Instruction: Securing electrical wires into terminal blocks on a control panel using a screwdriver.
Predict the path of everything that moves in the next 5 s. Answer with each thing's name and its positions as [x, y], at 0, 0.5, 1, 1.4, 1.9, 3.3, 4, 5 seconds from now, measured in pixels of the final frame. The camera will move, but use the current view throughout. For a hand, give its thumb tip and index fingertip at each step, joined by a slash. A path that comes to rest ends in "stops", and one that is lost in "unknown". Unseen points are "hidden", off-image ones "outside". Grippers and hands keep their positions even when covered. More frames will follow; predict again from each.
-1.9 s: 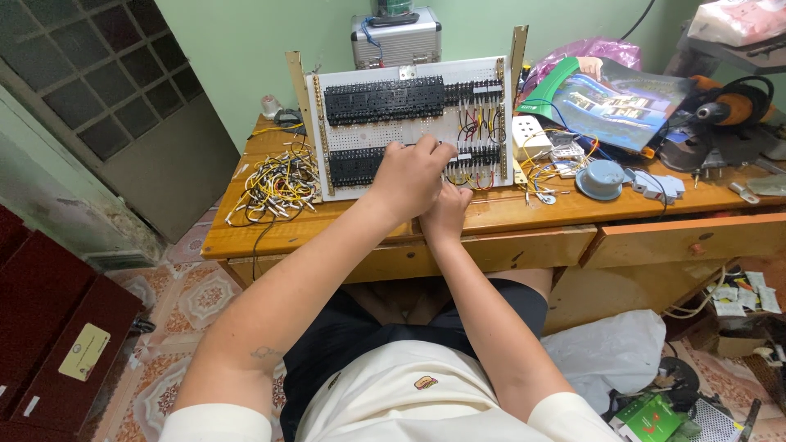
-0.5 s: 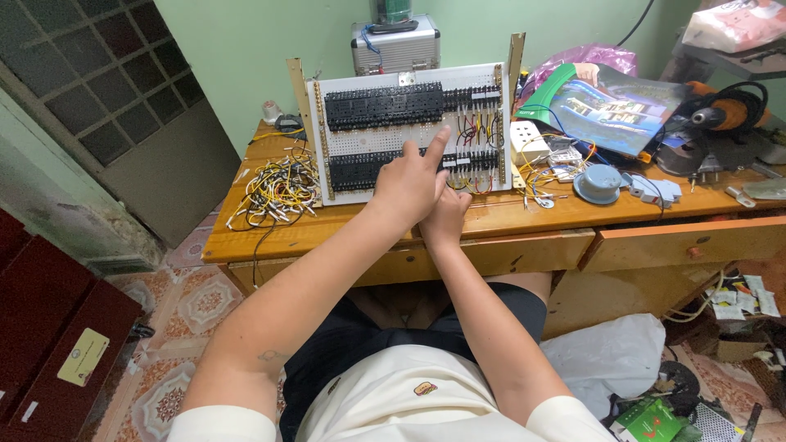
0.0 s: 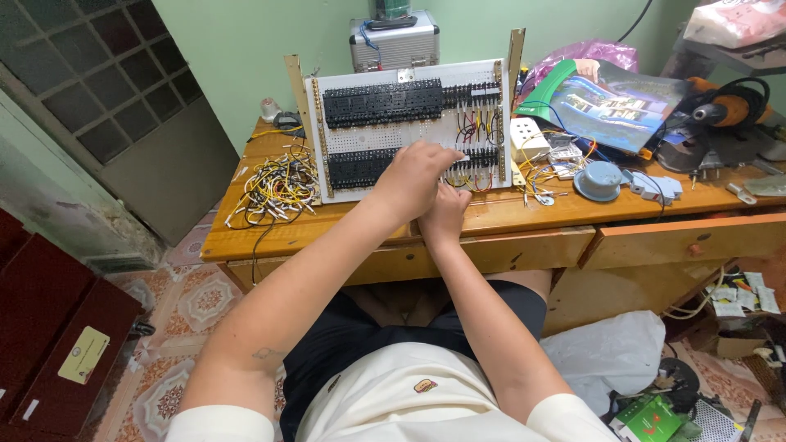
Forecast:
blue and orange screwdriver: hidden hidden hidden [432, 224] [259, 212] [307, 206] [307, 209] [330, 209]
left hand: [430, 176]/[460, 157] [435, 182]/[458, 154] [426, 179]/[450, 153] [431, 226]/[436, 209] [273, 212]/[262, 198] [307, 203]/[303, 195] [313, 206]/[309, 202] [334, 198]/[336, 188]
right hand: [421, 195]/[423, 198] [421, 196]/[422, 197] [423, 197]/[423, 197] [439, 188]/[448, 166] [443, 191]/[451, 168] [444, 197]/[443, 177] [445, 198]/[444, 176] [434, 199]/[442, 175]

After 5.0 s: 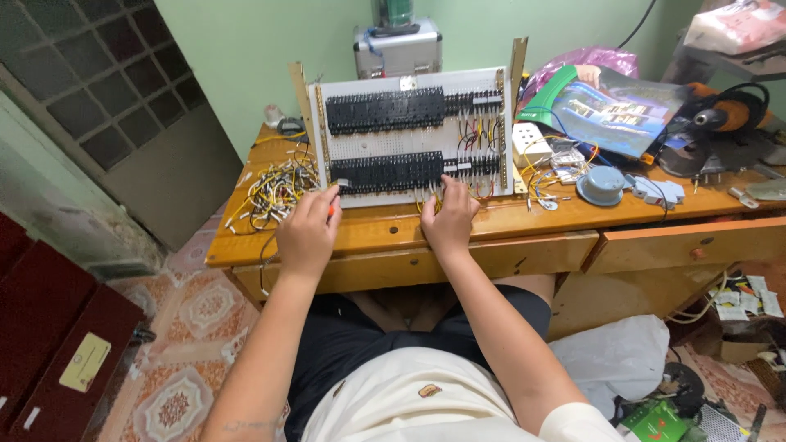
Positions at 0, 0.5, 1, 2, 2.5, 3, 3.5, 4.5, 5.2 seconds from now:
blue and orange screwdriver: [330, 211] [358, 271] [376, 315] [360, 245] [410, 172] hidden hidden hidden hidden
short yellow wire with white ends: hidden [400, 278] [404, 327] [425, 280] [421, 209] hidden hidden [453, 375] [452, 375]
left hand: [334, 200]/[336, 190] [381, 262]/[385, 250] [392, 309]/[402, 302] [369, 254]/[370, 209] [424, 176]/[423, 158] [433, 193]/[444, 188] [429, 192]/[438, 187] [417, 207]/[438, 198] [427, 195]/[431, 205]
right hand: [434, 201]/[441, 178] [422, 270]/[424, 240] [423, 309]/[412, 302] [429, 255]/[431, 240] [425, 198]/[430, 193] [432, 203]/[434, 198] [431, 203]/[429, 199] [417, 348]/[423, 357] [441, 353]/[414, 354]

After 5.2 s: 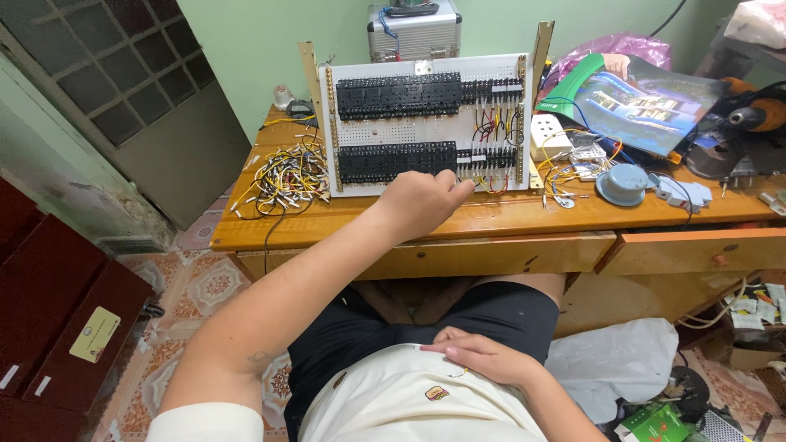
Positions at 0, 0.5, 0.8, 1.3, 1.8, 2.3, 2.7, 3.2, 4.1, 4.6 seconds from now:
short yellow wire with white ends: [458, 374] [459, 360] [459, 352] [457, 352] [443, 305] hidden hidden hidden hidden hidden
left hand: [440, 188]/[445, 199] [462, 196]/[452, 157] [442, 193]/[456, 181] [462, 180]/[454, 150] [459, 172]/[460, 159] [457, 174]/[469, 142] [457, 163]/[468, 144] [443, 184]/[452, 161] [451, 174]/[451, 152] [460, 171]/[472, 145]
right hand: [448, 352]/[420, 351] [457, 366]/[427, 347] [465, 364]/[435, 351] [468, 328]/[459, 340] [456, 265]/[447, 274] [443, 192]/[439, 194] [443, 190]/[442, 192] [442, 184]/[451, 187] [445, 177]/[450, 188] [436, 184]/[453, 178]

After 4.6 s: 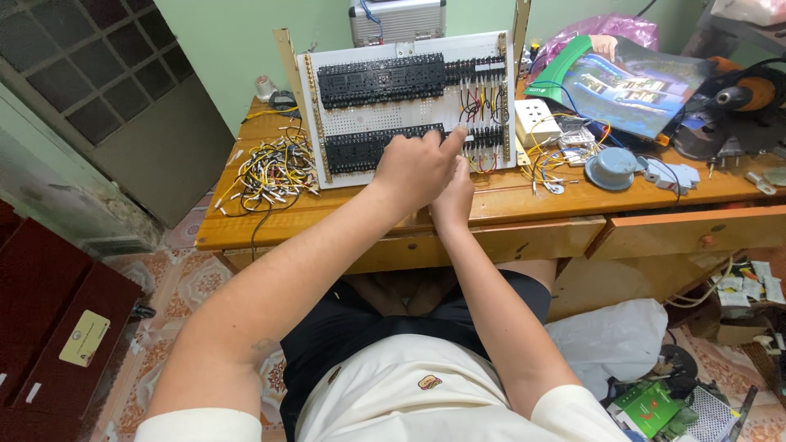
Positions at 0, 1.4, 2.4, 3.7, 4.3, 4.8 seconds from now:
left hand: [449, 159]/[461, 132] [435, 169]/[450, 130] [440, 163]/[448, 129] [441, 162]/[452, 124] [440, 152]/[439, 136] [433, 160]/[440, 132]
right hand: [426, 173]/[443, 166] [433, 175]/[434, 181] [435, 168]/[432, 185] [430, 171]/[425, 187] [428, 177]/[426, 186] [424, 173]/[420, 190]

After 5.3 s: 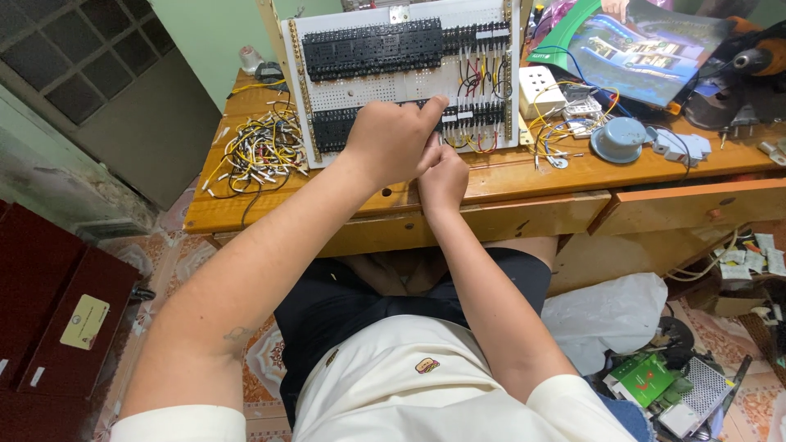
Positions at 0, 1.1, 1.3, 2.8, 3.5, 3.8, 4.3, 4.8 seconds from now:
blue and orange screwdriver: hidden hidden hidden hidden hidden hidden [322, 153] [348, 139]
short yellow wire with white ends: hidden hidden hidden hidden hidden hidden [395, 185] [384, 173]
left hand: [431, 142]/[436, 106] [443, 138]/[466, 84] [447, 132]/[453, 83] [427, 131]/[452, 114] [429, 143]/[463, 110] [456, 129]/[469, 113] [324, 147]/[314, 130] [357, 137]/[352, 118]
right hand: [427, 149]/[423, 167] [422, 144]/[433, 145] [419, 141]/[431, 139] [415, 143]/[433, 139] [413, 148]/[432, 140] [412, 159]/[421, 157] [404, 186]/[409, 183] [384, 177]/[388, 176]

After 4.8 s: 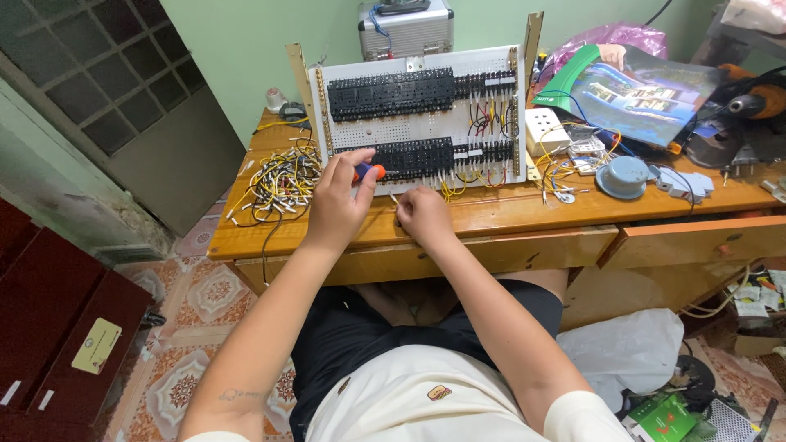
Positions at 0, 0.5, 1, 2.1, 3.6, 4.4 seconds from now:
blue and orange screwdriver: [367, 172] hidden hidden [284, 182] [286, 185] [292, 184]
left hand: [375, 170]/[371, 152] [405, 201]/[416, 180] [402, 189]/[404, 151] [285, 202]/[265, 180] [282, 201]/[272, 185] [287, 203]/[278, 187]
right hand: [397, 207]/[400, 207] [404, 200]/[409, 199] [399, 189]/[398, 190] [394, 197]/[397, 191] [399, 187]/[396, 189] [399, 185]/[394, 189]

